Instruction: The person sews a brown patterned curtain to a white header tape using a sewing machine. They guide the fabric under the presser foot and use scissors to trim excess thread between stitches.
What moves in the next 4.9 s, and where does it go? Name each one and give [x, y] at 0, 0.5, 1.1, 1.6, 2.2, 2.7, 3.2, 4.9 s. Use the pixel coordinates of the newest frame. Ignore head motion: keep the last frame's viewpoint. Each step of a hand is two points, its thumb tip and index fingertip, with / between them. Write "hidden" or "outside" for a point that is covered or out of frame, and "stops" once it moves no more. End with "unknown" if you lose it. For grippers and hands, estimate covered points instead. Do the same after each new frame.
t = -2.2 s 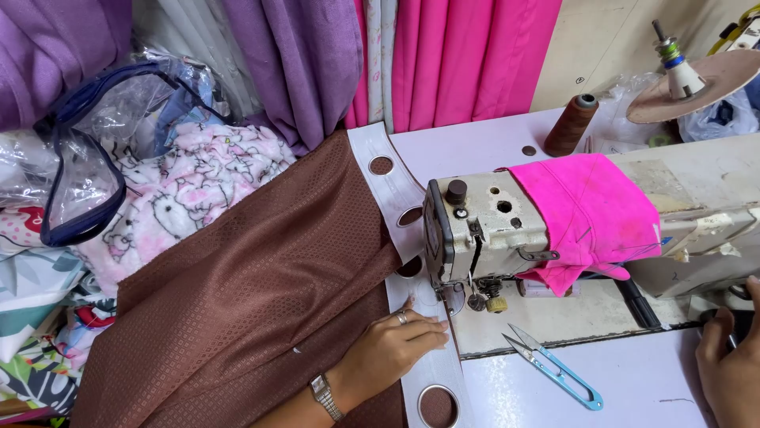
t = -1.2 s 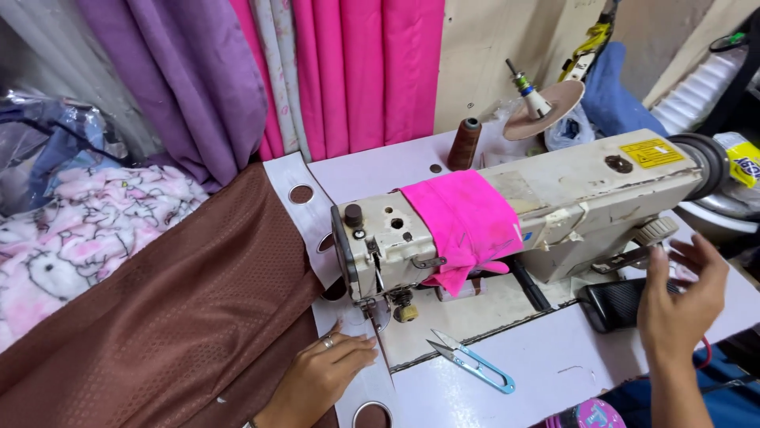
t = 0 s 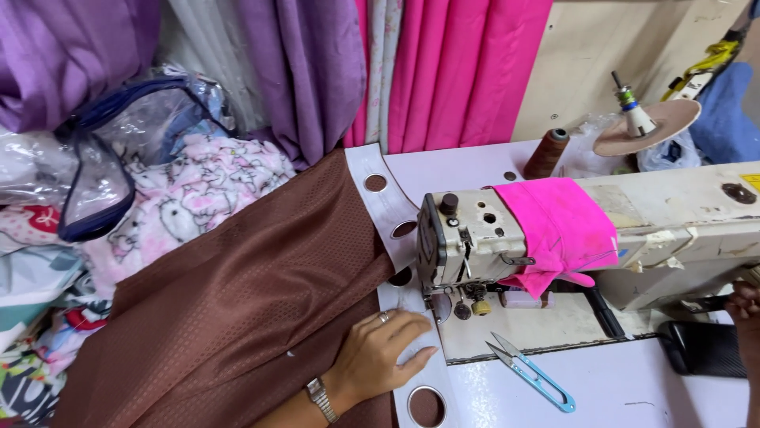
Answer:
light blue thread snips: [532, 373] [532, 373] [532, 373] [532, 373] [532, 373] [532, 373] [532, 373] outside
left hand: [437, 347]/[430, 331] [442, 307]/[424, 316] [434, 382]/[426, 398] unknown
right hand: [759, 289]/outside [598, 362]/[594, 354] [445, 324]/[423, 329] unknown

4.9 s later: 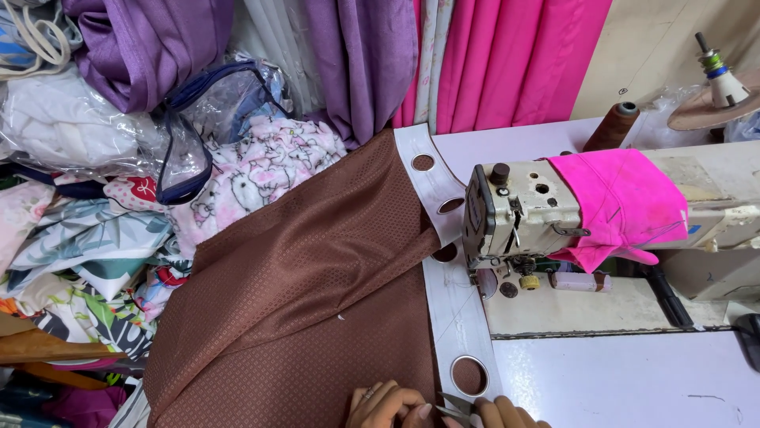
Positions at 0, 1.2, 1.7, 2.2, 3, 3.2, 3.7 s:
light blue thread snips: [465, 415] [557, 336] [568, 344] [576, 349] [584, 335] stops
left hand: [429, 398]/[421, 415] [459, 275]/[457, 273] [455, 274]/[454, 275] [454, 273]/[454, 273] [460, 275]/[459, 276] stops
right hand: [446, 409]/[479, 414] [546, 338]/[567, 338] unknown

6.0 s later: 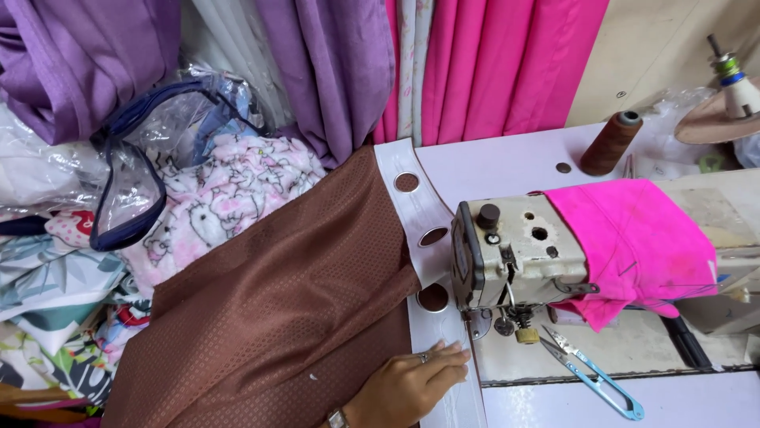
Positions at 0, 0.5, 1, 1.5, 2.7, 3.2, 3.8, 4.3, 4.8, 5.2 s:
light blue thread snips: [591, 373] [591, 373] [591, 373] [567, 380] [491, 403] [493, 424] [498, 416] [490, 373] [490, 376] [497, 374]
left hand: [458, 375]/[465, 367] [455, 359]/[463, 358] [463, 390]/[466, 377] [463, 352]/[453, 348] [432, 332]/[452, 326] [473, 348]/[462, 342] [452, 333]/[445, 339] [458, 359]/[451, 344] stops

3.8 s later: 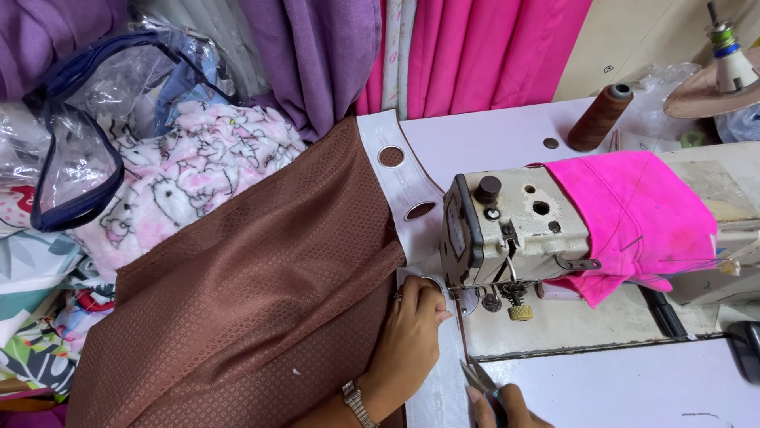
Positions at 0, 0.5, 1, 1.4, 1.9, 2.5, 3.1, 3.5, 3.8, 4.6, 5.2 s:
light blue thread snips: [490, 394] [483, 351] [484, 355] [490, 353] [489, 353] [486, 356] [488, 355] [488, 355] [484, 350] [514, 352] [486, 352]
left hand: [445, 313]/[438, 319] [452, 339]/[445, 324] [452, 344]/[448, 323] [451, 344]/[448, 323] [452, 345]/[448, 324] [451, 346]/[446, 325] [450, 346]/[446, 325] [450, 345]/[446, 324] [450, 345]/[447, 316] [457, 324]/[446, 328] [448, 320]/[445, 327]
right hand: [472, 388]/[496, 414] [472, 353]/[503, 366] [470, 356]/[498, 362] [478, 354]/[508, 362] [477, 355]/[508, 363] [473, 356]/[504, 364] [474, 356]/[506, 362] [474, 356]/[506, 362] [472, 352]/[493, 347] [496, 350]/[511, 371] [472, 354]/[499, 361]

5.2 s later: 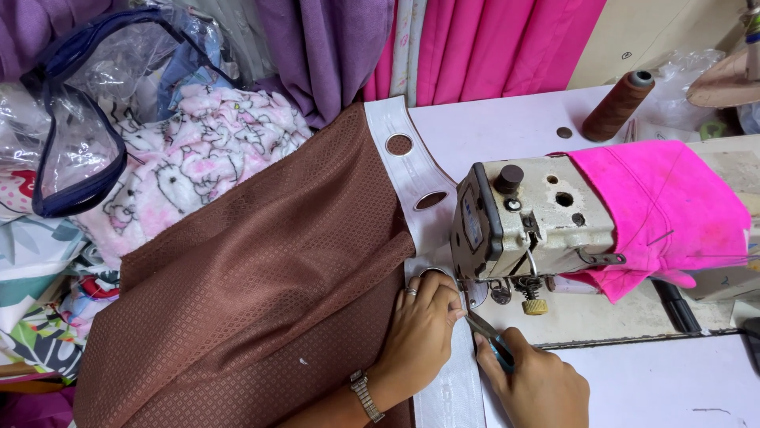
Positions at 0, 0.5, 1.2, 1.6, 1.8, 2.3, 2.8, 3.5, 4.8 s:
light blue thread snips: [496, 342] [506, 344] [504, 327] [499, 325] stops
left hand: [458, 310]/[454, 317] [468, 309]/[456, 303] [454, 320]/[453, 284] stops
right hand: [480, 344]/[506, 351] [490, 341]/[520, 361] [487, 332]/[499, 315] [485, 332]/[497, 312] [484, 333]/[497, 314] [485, 334]/[495, 306] [485, 335]/[497, 315] [486, 337]/[501, 320] [478, 333]/[489, 311]

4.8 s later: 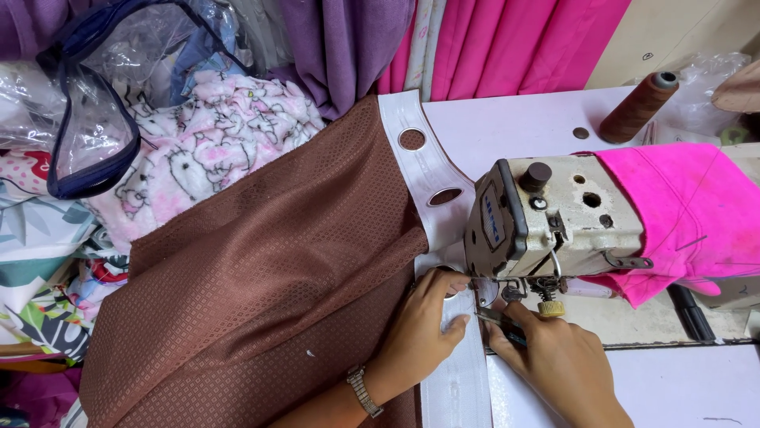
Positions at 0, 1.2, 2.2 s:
light blue thread snips: [508, 327] [486, 315] [487, 315]
right hand: [489, 332]/[500, 310] [474, 319]/[489, 312] [478, 325]/[498, 311]

